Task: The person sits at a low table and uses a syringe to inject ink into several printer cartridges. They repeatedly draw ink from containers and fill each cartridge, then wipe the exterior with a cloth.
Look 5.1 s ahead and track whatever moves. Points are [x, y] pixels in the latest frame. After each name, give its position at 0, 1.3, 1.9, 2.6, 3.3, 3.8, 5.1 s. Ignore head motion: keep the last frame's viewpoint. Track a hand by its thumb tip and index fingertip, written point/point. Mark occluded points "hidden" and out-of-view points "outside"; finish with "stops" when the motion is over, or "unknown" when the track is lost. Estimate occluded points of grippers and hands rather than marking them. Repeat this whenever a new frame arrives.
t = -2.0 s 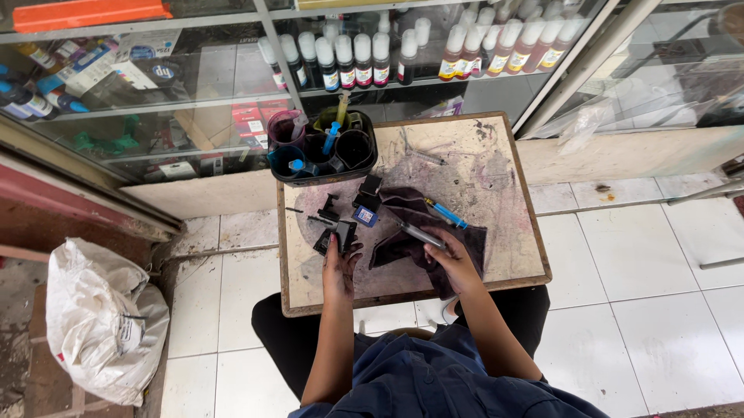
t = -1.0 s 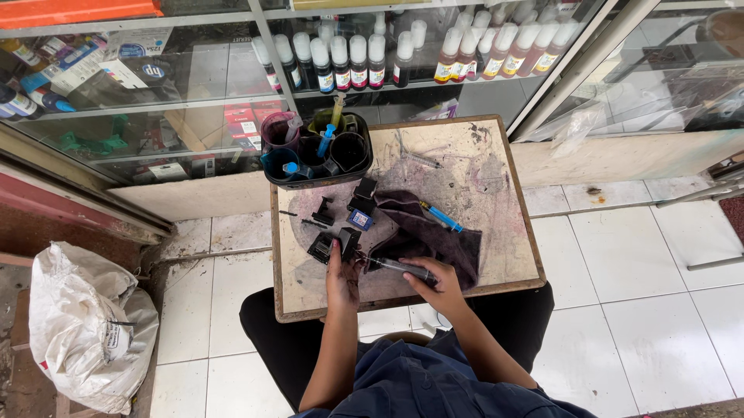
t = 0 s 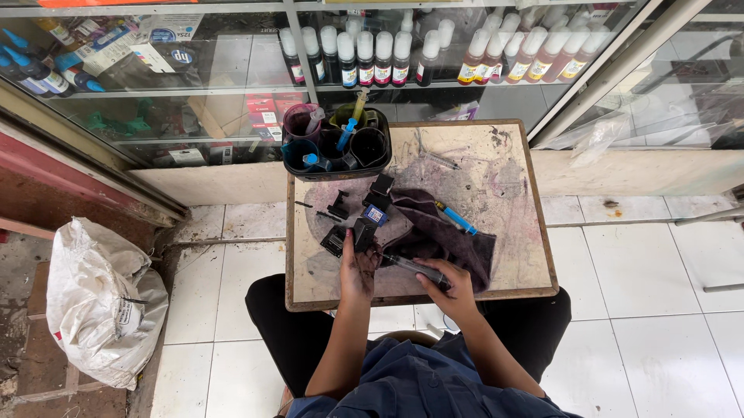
black ink cartridge: [364, 235] [339, 248] [324, 253] [320, 247] [318, 245] [328, 205] [324, 230]
large clear syringe: [415, 268] [380, 282] [368, 280] [365, 291] [369, 293] [381, 269] [395, 150]
left hand: [346, 234]/[370, 233] [321, 254]/[348, 256] [305, 260]/[339, 264] [302, 247]/[334, 265] [298, 245]/[332, 260] [302, 208]/[340, 217] [303, 232]/[338, 228]
right hand: [418, 276]/[417, 263] [389, 302]/[381, 277] [384, 299]/[388, 275] [385, 313]/[375, 291] [391, 320]/[372, 295] [397, 299]/[387, 267] [412, 140]/[403, 143]

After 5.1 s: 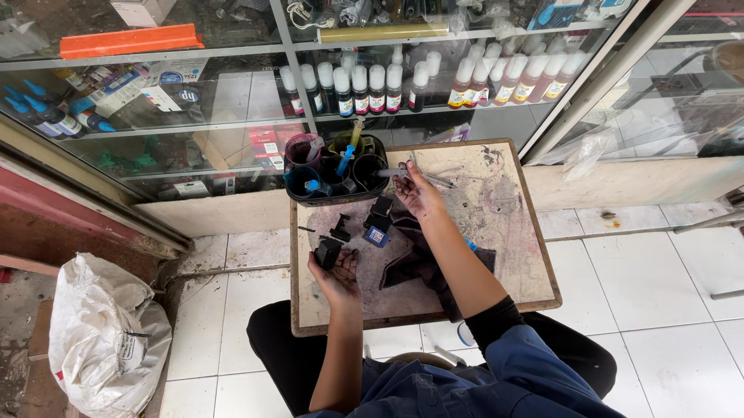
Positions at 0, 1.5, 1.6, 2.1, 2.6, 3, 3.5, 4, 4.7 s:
black ink cartridge: [328, 253] [336, 259] [338, 258] [338, 257] [342, 242] [349, 238] stops
large clear syringe: [393, 173] [412, 230] [416, 233] [428, 248] [431, 250] [420, 272] [415, 270] stops
left hand: [308, 256]/[341, 251] [318, 260]/[346, 261] [320, 258]/[348, 260] [318, 257]/[348, 261] [326, 244]/[353, 246] [332, 240]/[362, 244] [332, 240]/[363, 241] [332, 241]/[361, 240] [332, 243]/[363, 235]
right hand: [409, 163]/[400, 166] [446, 228]/[430, 224] [449, 233]/[433, 228] [461, 249]/[446, 245] [465, 253]/[450, 249] [454, 269]/[438, 267] [449, 269]/[435, 267] [446, 270]/[432, 268] [440, 273]/[427, 270]

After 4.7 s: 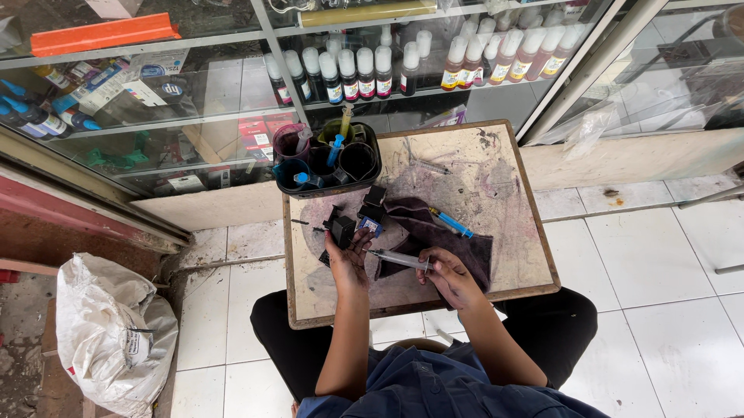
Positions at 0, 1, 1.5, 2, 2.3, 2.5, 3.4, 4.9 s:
black ink cartridge: [342, 230] [357, 237] [353, 239] [349, 239] [347, 240] [348, 240] [347, 247] [322, 256]
large clear syringe: [403, 260] [413, 259] [408, 262] [395, 266] [393, 270] [390, 270] [372, 282] [365, 294]
left hand: [324, 234]/[355, 224] [341, 237]/[370, 233] [337, 238]/[365, 233] [333, 239]/[360, 232] [332, 241]/[358, 236] [333, 242]/[359, 237] [329, 245]/[357, 255] [302, 261]/[335, 269]
right hand: [434, 261]/[421, 258] [445, 259]/[433, 258] [439, 267]/[426, 264] [419, 282]/[407, 274] [412, 292]/[401, 281] [407, 294]/[400, 283] [385, 315]/[380, 304] [378, 311]/[377, 298]

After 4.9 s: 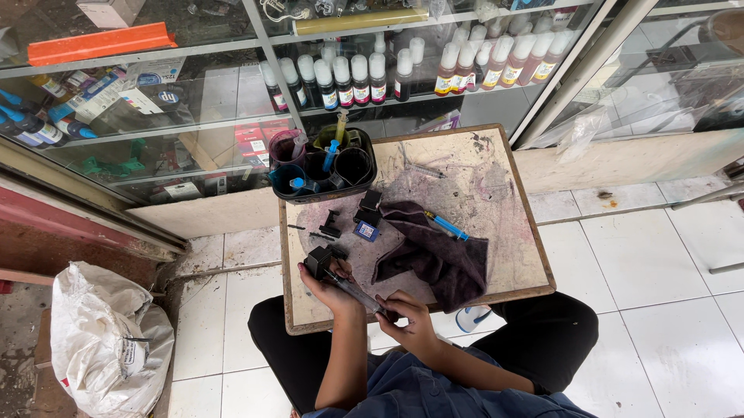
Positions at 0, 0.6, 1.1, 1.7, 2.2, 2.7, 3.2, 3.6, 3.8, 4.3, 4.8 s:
black ink cartridge: [319, 261] [312, 260] [311, 257] [340, 234] [302, 235] [311, 254] [314, 256] [313, 261] [316, 261] [316, 261] [325, 243]
large clear syringe: [363, 298] [363, 300] [364, 298] [371, 290] [396, 250] [388, 176] [380, 164] [379, 163] [376, 164] [376, 168] [389, 202]
left hand: [299, 266]/[332, 273] [295, 263]/[327, 273] [294, 262]/[329, 271] [320, 233]/[348, 241] [281, 241]/[316, 227] [291, 261]/[321, 255] [294, 261]/[322, 257] [291, 266]/[320, 263] [296, 266]/[321, 263] [297, 265]/[323, 264] [307, 245]/[335, 247]
right hand: [375, 315]/[375, 302] [380, 322]/[369, 298] [382, 320]/[367, 300] [383, 329]/[371, 283] [429, 280]/[405, 250] [409, 173]/[393, 171] [392, 154]/[382, 156] [386, 153]/[378, 157] [386, 150]/[379, 154] [389, 162]/[384, 162] [408, 216]/[403, 202]

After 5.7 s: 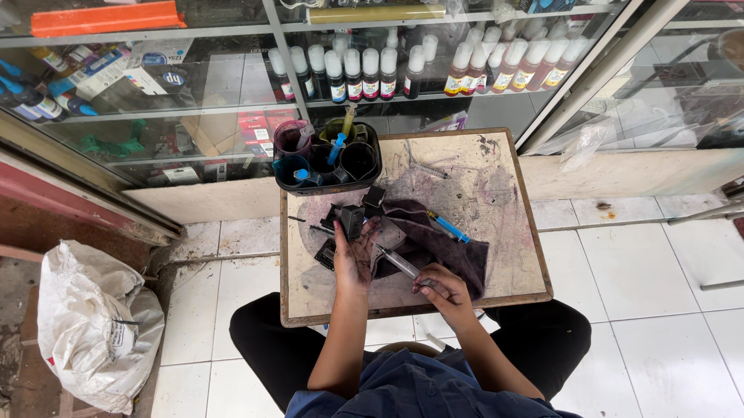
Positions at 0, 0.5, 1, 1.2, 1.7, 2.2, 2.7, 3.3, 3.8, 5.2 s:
black ink cartridge: [350, 222] [358, 227] [359, 228] [359, 228] [357, 230] [354, 231] [354, 234] [351, 233] [350, 234] [346, 237]
large clear syringe: [403, 265] [402, 267] [398, 267] [398, 268] [395, 269] [391, 271] [389, 271] [386, 269] [384, 270] [381, 275]
left hand: [334, 221]/[361, 211] [342, 227]/[366, 219] [342, 229]/[366, 222] [341, 229]/[365, 221] [340, 232]/[362, 223] [339, 234]/[359, 223] [340, 239]/[358, 230] [338, 237]/[358, 230] [335, 239]/[354, 230] [333, 240]/[351, 232]
right hand: [418, 289]/[415, 284] [415, 290]/[410, 283] [411, 291]/[407, 284] [410, 293]/[405, 285] [407, 294]/[403, 286] [403, 297]/[400, 290] [403, 295]/[399, 290] [401, 293]/[398, 287] [400, 295]/[395, 288] [394, 301]/[390, 293]

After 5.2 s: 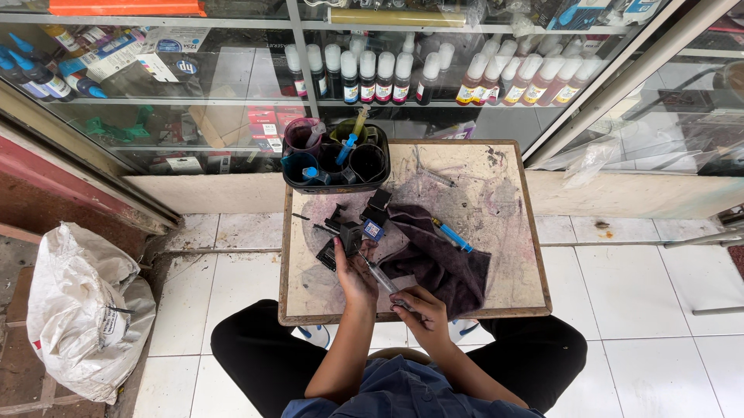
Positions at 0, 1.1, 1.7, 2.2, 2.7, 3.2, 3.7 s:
black ink cartridge: [350, 239] [323, 250] [326, 245] [321, 247] [318, 246] [332, 237] [334, 225]
large clear syringe: [384, 280] [370, 292] [372, 291] [370, 297] [372, 305] [374, 302] [408, 278]
left hand: [336, 241]/[354, 234] [304, 257]/[340, 270] [309, 251]/[336, 259] [304, 252]/[332, 257] [300, 249]/[331, 265] [318, 243]/[341, 251] [312, 223]/[340, 207]
right hand: [395, 306]/[392, 298] [385, 313]/[387, 294] [387, 310]/[387, 290] [382, 315]/[381, 307] [388, 333]/[377, 304] [390, 351]/[380, 307] [448, 323]/[419, 284]

